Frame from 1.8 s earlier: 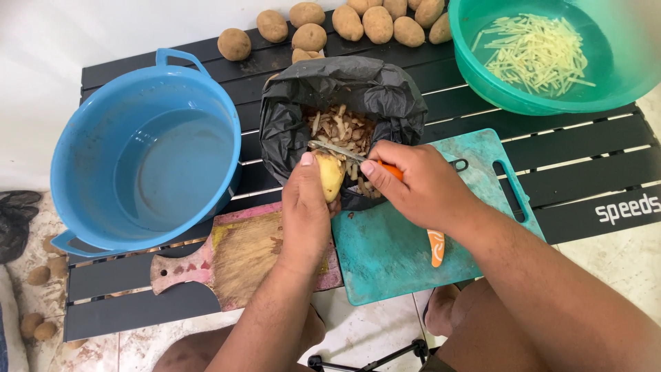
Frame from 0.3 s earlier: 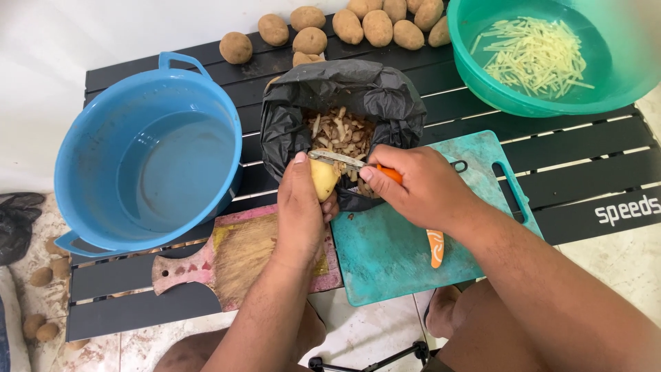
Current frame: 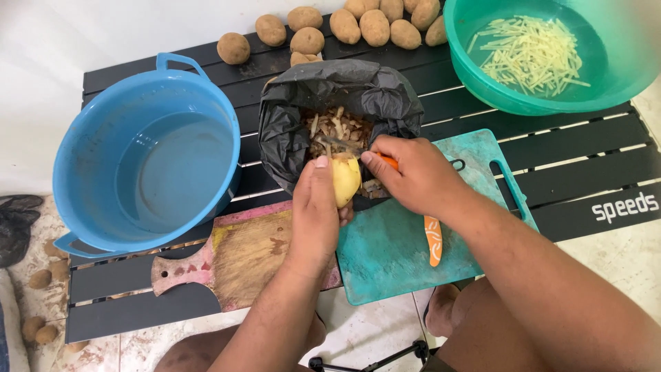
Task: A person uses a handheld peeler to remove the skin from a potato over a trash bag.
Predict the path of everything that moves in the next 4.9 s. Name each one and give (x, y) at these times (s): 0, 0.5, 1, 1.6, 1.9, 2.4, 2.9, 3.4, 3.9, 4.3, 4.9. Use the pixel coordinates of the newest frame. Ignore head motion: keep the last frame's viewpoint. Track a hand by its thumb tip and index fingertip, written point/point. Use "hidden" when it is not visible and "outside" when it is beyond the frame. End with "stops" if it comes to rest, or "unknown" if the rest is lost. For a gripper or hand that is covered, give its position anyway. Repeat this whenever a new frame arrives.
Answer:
partly peeled potato: (345, 180) (346, 180) (334, 177) (326, 173) (315, 172) (332, 175) (325, 174) (319, 173) (323, 173) (331, 177) (341, 180)
orange-handled peeler: (364, 152) (370, 143) (372, 147) (374, 160) (370, 168) (361, 160) (365, 160) (361, 174) (364, 171) (365, 167) (358, 159)
left hand: (317, 156)/(344, 169) (319, 161)/(342, 145) (309, 160)/(330, 139) (297, 156)/(328, 154) (284, 153)/(328, 159) (304, 153)/(345, 173) (297, 153)/(330, 157) (283, 155)/(318, 151) (293, 154)/(320, 154) (302, 157)/(328, 166) (313, 160)/(339, 173)
right hand: (368, 153)/(375, 165) (374, 157)/(374, 143) (377, 162)/(378, 148) (386, 171)/(380, 165) (376, 177)/(373, 174) (353, 170)/(357, 161) (372, 167)/(369, 165) (364, 181)/(367, 178) (368, 178)/(370, 175) (370, 171)/(372, 177) (366, 157)/(367, 179)

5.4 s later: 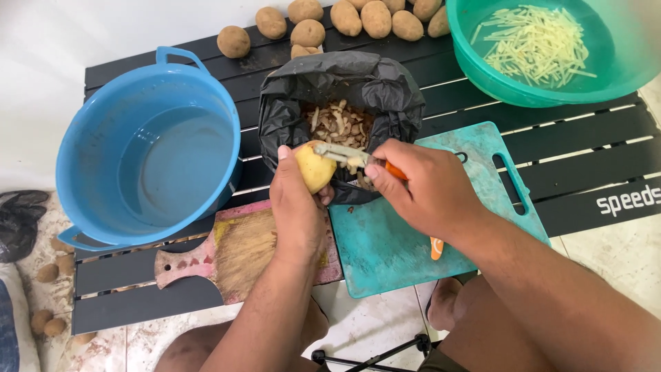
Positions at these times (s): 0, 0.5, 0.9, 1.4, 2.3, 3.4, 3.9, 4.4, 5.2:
partly peeled potato: (315, 166) (321, 164) (339, 165) (327, 154) (324, 153) (326, 153) (336, 157) (321, 153) (320, 153)
orange-handled peeler: (367, 159) (365, 156) (374, 136) (374, 148) (370, 147) (371, 147) (372, 137) (372, 148) (371, 147)
left hand: (283, 148)/(320, 148) (294, 145)/(324, 144) (313, 149)/(336, 146) (338, 154)/(321, 130) (342, 155)/(315, 125) (346, 165)/(317, 130) (350, 167)/(323, 134) (339, 164)/(309, 131) (332, 168)/(313, 132)
right hand: (373, 164)/(374, 168) (366, 165)/(371, 165) (376, 142)/(379, 147) (380, 151)/(380, 156) (376, 149)/(376, 156) (379, 150)/(379, 158) (375, 143)/(376, 152) (376, 155)/(379, 158) (376, 154)/(381, 158)

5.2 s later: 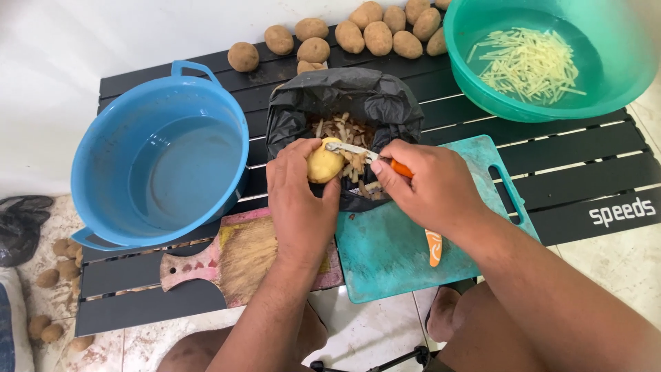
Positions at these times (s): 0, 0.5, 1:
orange-handled peeler: (373, 156) (383, 136) (377, 155)
left hand: (335, 175)/(318, 140) (341, 173)/(322, 139) (348, 172)/(328, 142)
right hand: (377, 162)/(382, 166) (388, 144)/(388, 151) (380, 164)/(387, 167)

